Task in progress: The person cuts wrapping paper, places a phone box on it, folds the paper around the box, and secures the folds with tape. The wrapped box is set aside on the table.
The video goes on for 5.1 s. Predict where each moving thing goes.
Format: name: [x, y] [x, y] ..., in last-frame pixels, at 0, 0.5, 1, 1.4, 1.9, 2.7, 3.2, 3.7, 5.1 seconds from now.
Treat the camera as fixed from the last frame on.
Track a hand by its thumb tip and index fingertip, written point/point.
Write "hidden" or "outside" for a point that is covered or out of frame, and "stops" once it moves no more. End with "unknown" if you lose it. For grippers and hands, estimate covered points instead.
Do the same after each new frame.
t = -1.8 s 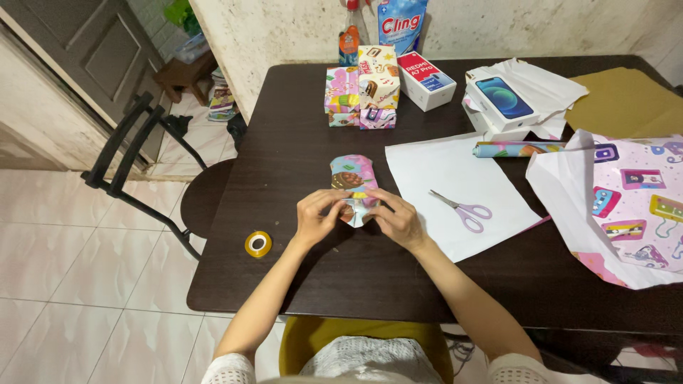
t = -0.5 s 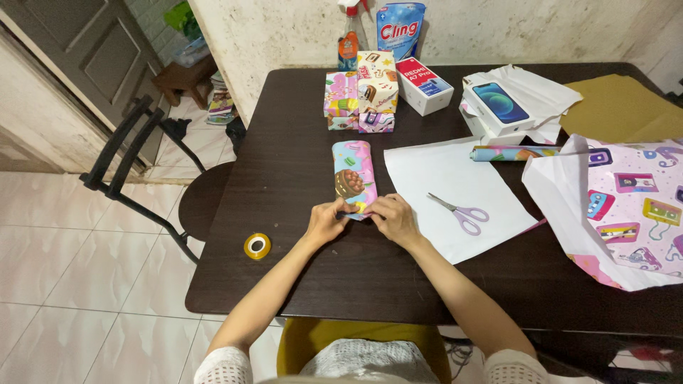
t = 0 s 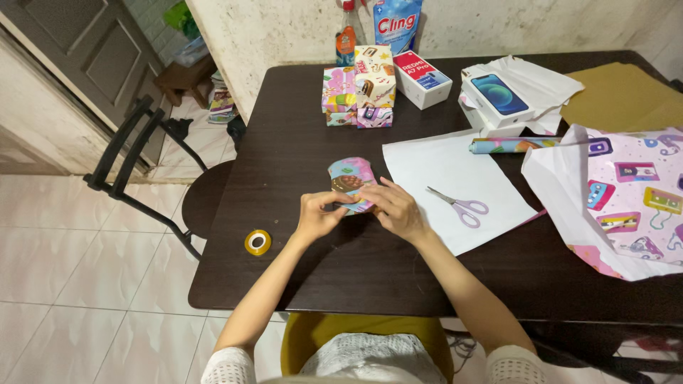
phone box in blue dessert-print wrapping paper: [351, 183] [373, 202] [369, 197] [371, 199] [372, 201] [370, 240] [388, 218] [361, 201] [371, 196]
left hand: [346, 204]/[350, 196] [364, 214]/[371, 201] [364, 220]/[354, 173] [362, 212]/[362, 183] [358, 204]/[379, 203] [364, 199]/[373, 184] [351, 224]/[369, 186] [358, 222]/[362, 205] [358, 182]/[367, 173]
right hand: [375, 207]/[361, 191] [383, 206]/[379, 190] [381, 205]/[374, 200] [383, 208]/[375, 202] [388, 208]/[381, 208] [380, 210]/[379, 181] [385, 196]/[374, 192] [382, 208]/[374, 217] [370, 214]/[375, 190]

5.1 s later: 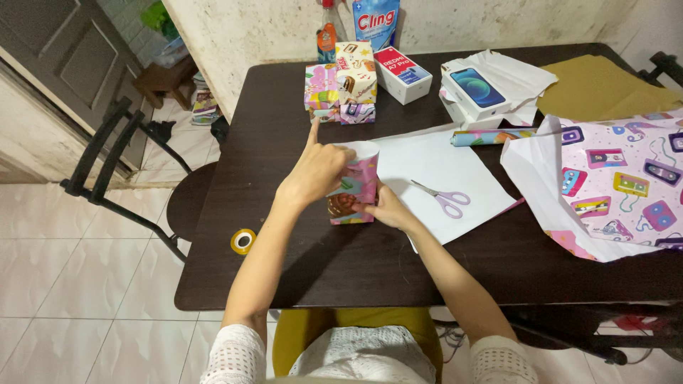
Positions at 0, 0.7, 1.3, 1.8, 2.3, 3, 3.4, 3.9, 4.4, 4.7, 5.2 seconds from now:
phone box in blue dessert-print wrapping paper: [353, 189] [329, 175] [330, 184] [330, 185] [345, 205] [353, 211] [334, 197] [332, 193] [334, 188] [335, 190] [331, 196]
left hand: [338, 174]/[347, 165] [366, 209]/[312, 170] [322, 202]/[325, 176] [343, 197]/[291, 152] [353, 220]/[302, 182] [354, 222]/[317, 202] [337, 215]/[314, 194] [327, 202]/[304, 186] [320, 198]/[300, 173] [317, 200]/[302, 174] [312, 198]/[302, 173]
right hand: [354, 207]/[358, 183] [332, 225]/[351, 182] [347, 198]/[362, 165] [347, 205]/[360, 173] [372, 215]/[387, 175] [386, 200]/[369, 196] [325, 211]/[317, 184] [326, 190]/[329, 170] [374, 162]/[394, 122] [351, 199]/[365, 165] [358, 185]/[348, 180]

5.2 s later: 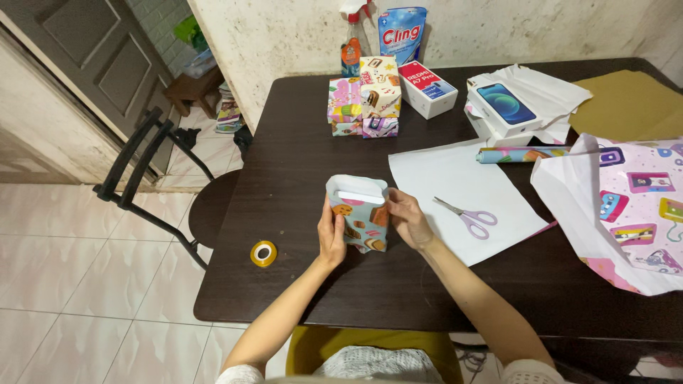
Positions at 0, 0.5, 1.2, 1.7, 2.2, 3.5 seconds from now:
left hand: [339, 215]/[330, 190] [336, 214]/[332, 187] [365, 190]/[368, 182] [367, 184]/[367, 187] [367, 200]/[363, 189] [347, 186]/[357, 184]
right hand: [386, 203]/[376, 197] [381, 200]/[366, 191] [385, 195]/[371, 196] [374, 204]/[370, 200] [385, 199]/[377, 200] [370, 202]/[370, 200]

